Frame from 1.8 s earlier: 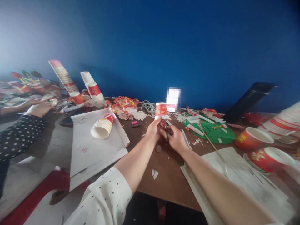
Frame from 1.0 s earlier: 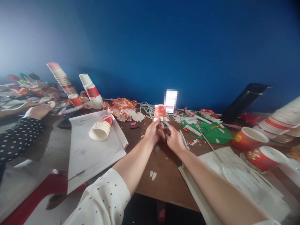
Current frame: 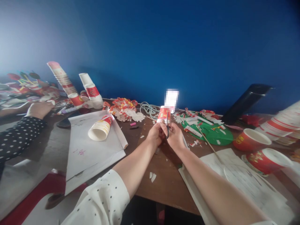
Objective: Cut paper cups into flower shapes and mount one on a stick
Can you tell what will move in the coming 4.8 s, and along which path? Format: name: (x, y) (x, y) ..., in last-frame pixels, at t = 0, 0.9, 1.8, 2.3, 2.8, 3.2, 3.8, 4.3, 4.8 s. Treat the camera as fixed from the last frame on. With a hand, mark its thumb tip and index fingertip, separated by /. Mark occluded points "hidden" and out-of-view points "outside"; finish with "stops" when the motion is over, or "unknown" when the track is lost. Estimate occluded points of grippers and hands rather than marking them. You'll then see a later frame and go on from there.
red and white paper cup: (162, 115) (162, 117) (159, 114) (155, 112) (157, 113) (157, 112) (157, 113) (157, 114) (161, 115)
black-handled scissors: (168, 125) (168, 125) (166, 127) stops
right hand: (162, 123)/(164, 128) (164, 124)/(164, 129) (160, 129)/(164, 132) (158, 134)/(163, 134) (160, 134)/(162, 134) (161, 134)/(162, 133) (160, 134)/(161, 133) (160, 133)/(161, 134) (162, 131)/(163, 132)

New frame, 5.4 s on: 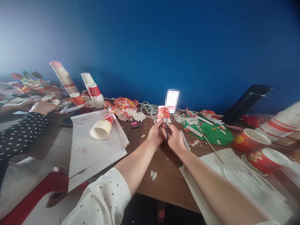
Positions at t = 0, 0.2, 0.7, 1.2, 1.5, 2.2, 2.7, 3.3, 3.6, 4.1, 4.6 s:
red and white paper cup: (163, 114) (162, 115) (163, 116) (163, 116) (163, 115) (156, 113) (159, 112) (160, 112) (160, 112) (164, 114) (163, 114)
left hand: (161, 118)/(164, 126) (160, 118)/(163, 127) (162, 120)/(164, 123) (163, 118)/(163, 123) (161, 118)/(162, 122) (156, 117)/(156, 118) (160, 118)/(161, 120) (160, 117)/(162, 120) (160, 117)/(162, 120) (163, 120)/(166, 124) (162, 118)/(164, 124)
right hand: (162, 130)/(164, 131) (161, 129)/(164, 131) (162, 127)/(165, 130) (165, 123)/(168, 129) (165, 124)/(170, 129) (159, 133)/(163, 134) (161, 132)/(163, 133) (161, 132)/(163, 133) (160, 132)/(164, 133) (163, 128)/(165, 130) (162, 129)/(165, 132)

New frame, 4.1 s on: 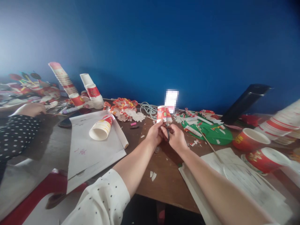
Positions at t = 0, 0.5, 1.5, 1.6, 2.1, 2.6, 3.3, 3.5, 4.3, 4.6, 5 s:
right hand: (162, 128)/(164, 131) (161, 129)/(165, 132) (164, 123)/(166, 130) (165, 123)/(166, 130) (165, 123)/(170, 129) (161, 130)/(164, 131) (160, 133)/(162, 134) (160, 133)/(162, 134) (159, 132)/(163, 134) (162, 130)/(164, 132) (162, 130)/(164, 132)

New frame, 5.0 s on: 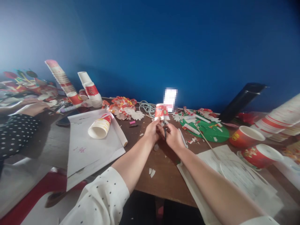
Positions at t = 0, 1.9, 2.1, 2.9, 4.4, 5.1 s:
right hand: (160, 128)/(163, 130) (161, 121)/(163, 124) (162, 120)/(163, 125) (160, 124)/(163, 128) (159, 132)/(161, 131) (159, 132)/(160, 131)

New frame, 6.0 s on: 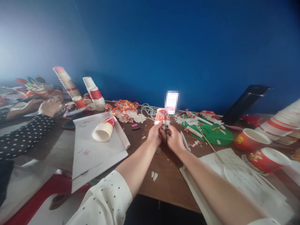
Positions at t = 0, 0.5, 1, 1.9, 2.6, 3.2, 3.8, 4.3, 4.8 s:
black-handled scissors: (165, 128) (167, 127) (167, 128) (168, 127) (168, 127) (165, 131) (165, 131) (165, 133) (180, 121)
right hand: (163, 132)/(165, 132) (162, 128)/(165, 129) (162, 128)/(166, 131) (162, 125)/(165, 130) (161, 126)/(166, 130) (159, 135)/(163, 134) (161, 135)/(164, 135) (160, 135)/(163, 135) (172, 124)/(173, 122)

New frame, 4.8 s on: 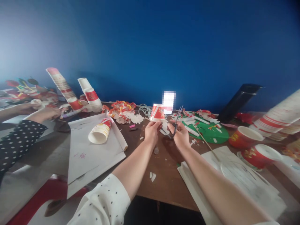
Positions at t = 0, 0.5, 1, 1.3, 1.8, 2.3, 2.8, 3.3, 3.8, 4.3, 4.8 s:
red and white paper cup: (158, 112) (165, 120) (164, 122) (165, 122) (165, 121) (164, 122) (163, 121) (158, 119) stops
black-handled scissors: (177, 121) (178, 122) (172, 124) (174, 123) (175, 122) (174, 123) (174, 123) (181, 121) (184, 127) (182, 125) hidden
left hand: (161, 120)/(159, 121) (163, 119)/(164, 118) (163, 120)/(163, 116) (162, 121)/(162, 115) (162, 120)/(162, 114) (163, 121)/(161, 114) (164, 122)/(162, 113) (157, 119)/(155, 113) stops
right hand: (168, 124)/(170, 122) (169, 124)/(172, 122) (165, 127)/(168, 123) (167, 126)/(169, 121) (168, 125)/(169, 116) (168, 126)/(167, 117) (166, 126)/(168, 116) (175, 127)/(182, 122) (185, 132)/(189, 130) (183, 127)/(185, 122) (172, 129)/(175, 120)

